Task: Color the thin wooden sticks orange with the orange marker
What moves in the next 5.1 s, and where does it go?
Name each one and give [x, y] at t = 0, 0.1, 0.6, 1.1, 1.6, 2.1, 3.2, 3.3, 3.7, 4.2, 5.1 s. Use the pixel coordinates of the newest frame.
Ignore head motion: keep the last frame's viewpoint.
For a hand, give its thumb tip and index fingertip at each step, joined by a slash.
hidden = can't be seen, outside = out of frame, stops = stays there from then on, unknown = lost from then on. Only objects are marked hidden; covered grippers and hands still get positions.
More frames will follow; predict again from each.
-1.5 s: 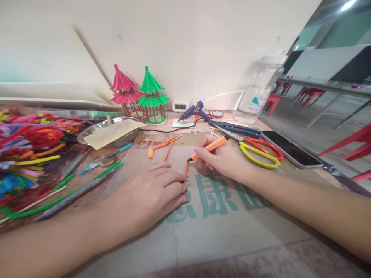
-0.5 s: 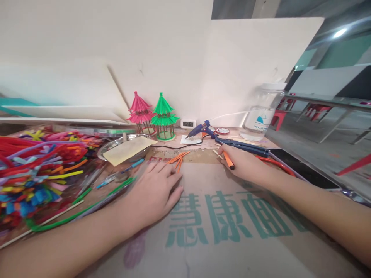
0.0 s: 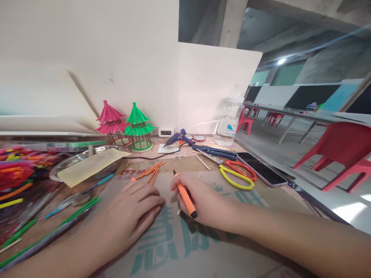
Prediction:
orange marker: [185, 196] [187, 199] [189, 199] [195, 185] [197, 178] [204, 187] [200, 192] [199, 189] [199, 195] [198, 187] [198, 186]
thin wooden stick: [179, 211] [176, 198] [173, 202] [174, 205] [179, 205] stops
left hand: [158, 207]/[166, 206] [159, 207]/[167, 206] [166, 223]/[178, 217] [167, 225]/[179, 219] [168, 224]/[182, 212] [167, 224]/[183, 214] [170, 226]/[182, 215] [169, 226]/[181, 210] [169, 225]/[179, 210] [168, 225]/[181, 204] [168, 225]/[180, 204]
right hand: [185, 205]/[173, 193] [181, 203]/[172, 195] [178, 208]/[174, 201] [179, 186]/[173, 185] [184, 175]/[185, 179] [183, 188]/[195, 196] [178, 198]/[190, 204] [179, 195]/[190, 201] [178, 203]/[191, 207] [179, 191]/[189, 196] [179, 192]/[190, 197]

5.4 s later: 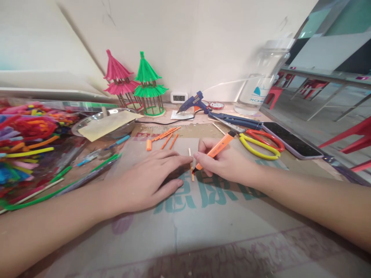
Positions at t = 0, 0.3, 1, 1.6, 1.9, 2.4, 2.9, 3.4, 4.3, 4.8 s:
orange marker: [214, 150] [214, 146] [213, 146] [212, 142] [213, 139] [212, 141] [212, 139] stops
left hand: [182, 180]/[194, 164] [182, 181]/[195, 163] [183, 184]/[195, 182] stops
right hand: [191, 158]/[203, 161] [193, 149]/[203, 156] [192, 151]/[204, 157] [191, 147]/[202, 152] [192, 142]/[202, 147] [196, 149]/[202, 150] [195, 146]/[202, 148] [195, 144]/[201, 146] [194, 142]/[201, 144] [193, 145]/[198, 147]

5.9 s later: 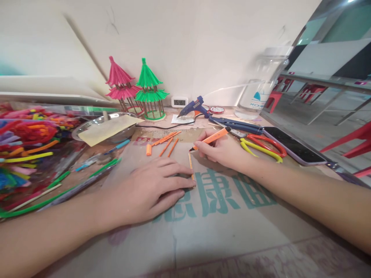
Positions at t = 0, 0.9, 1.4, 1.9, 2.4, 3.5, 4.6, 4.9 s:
orange marker: [210, 140] [209, 150] [209, 143] [211, 141] [209, 141] [210, 139] [209, 146] [209, 147]
left hand: [181, 192]/[195, 188] [179, 191]/[194, 189] [179, 191]/[194, 189] [183, 192]/[196, 190] [182, 192]/[197, 190] [182, 192]/[196, 190] [180, 190]/[194, 189] [179, 188]/[193, 176]
right hand: [195, 145]/[200, 148] [193, 160]/[200, 160] [193, 149]/[198, 152] [194, 149]/[199, 152] [194, 148]/[199, 151] [194, 143]/[199, 147] [193, 153]/[198, 155] [192, 156]/[199, 156]

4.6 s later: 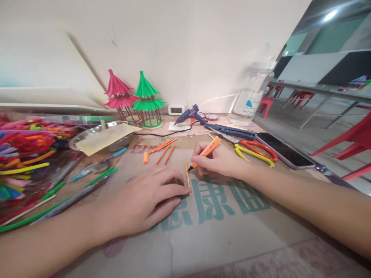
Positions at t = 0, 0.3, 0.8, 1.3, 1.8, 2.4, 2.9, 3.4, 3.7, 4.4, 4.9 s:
orange marker: [205, 153] [206, 154] [207, 155] [202, 164] [215, 161] [210, 164] [210, 166] [209, 167] [209, 167] [209, 175] [210, 177]
thin wooden stick: [188, 177] [188, 176] [188, 178] [183, 183] stops
left hand: [177, 198]/[192, 196] [177, 195]/[190, 183] [180, 187]/[193, 172] [183, 198]/[186, 176] [183, 201]/[187, 178] [178, 192]/[188, 175] [178, 193]/[188, 176] [177, 193]/[186, 177] stops
right hand: [190, 160]/[195, 162] [189, 163]/[196, 163] [189, 161]/[197, 163] [186, 172]/[189, 177] [197, 173]/[198, 174] [191, 171]/[198, 171] [191, 173]/[197, 175] [190, 176]/[196, 178] [190, 176]/[195, 178] [191, 186]/[197, 187] [191, 189]/[198, 188]

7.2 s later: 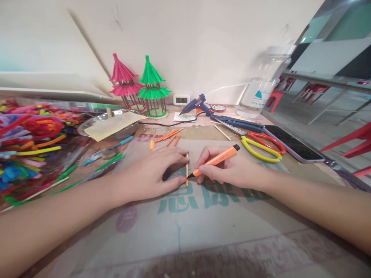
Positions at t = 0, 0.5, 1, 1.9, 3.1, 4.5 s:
orange marker: [214, 161] [213, 160] [216, 153] [215, 156] [217, 149] [210, 145]
left hand: [184, 180]/[190, 165] [183, 179]/[190, 165] [183, 178]/[192, 165] [183, 178]/[191, 166] [185, 184]/[195, 181] [184, 185]/[194, 181]
right hand: [195, 169]/[200, 170] [195, 168]/[199, 169] [197, 158]/[202, 161] [196, 164]/[201, 167] [198, 156]/[200, 155] [194, 147]/[202, 149]

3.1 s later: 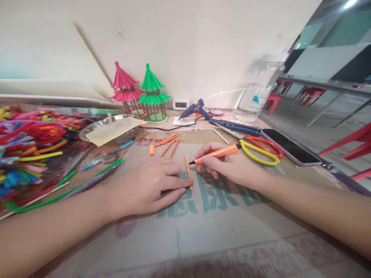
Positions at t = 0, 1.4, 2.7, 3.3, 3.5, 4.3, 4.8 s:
orange marker: [216, 154] [209, 149] [206, 145] [208, 147] stops
right hand: [197, 160]/[199, 160] [193, 152]/[201, 153] [193, 154]/[195, 150] [192, 149]/[193, 152] [194, 147]/[195, 148] [194, 148]/[201, 152] [194, 152]/[200, 155]

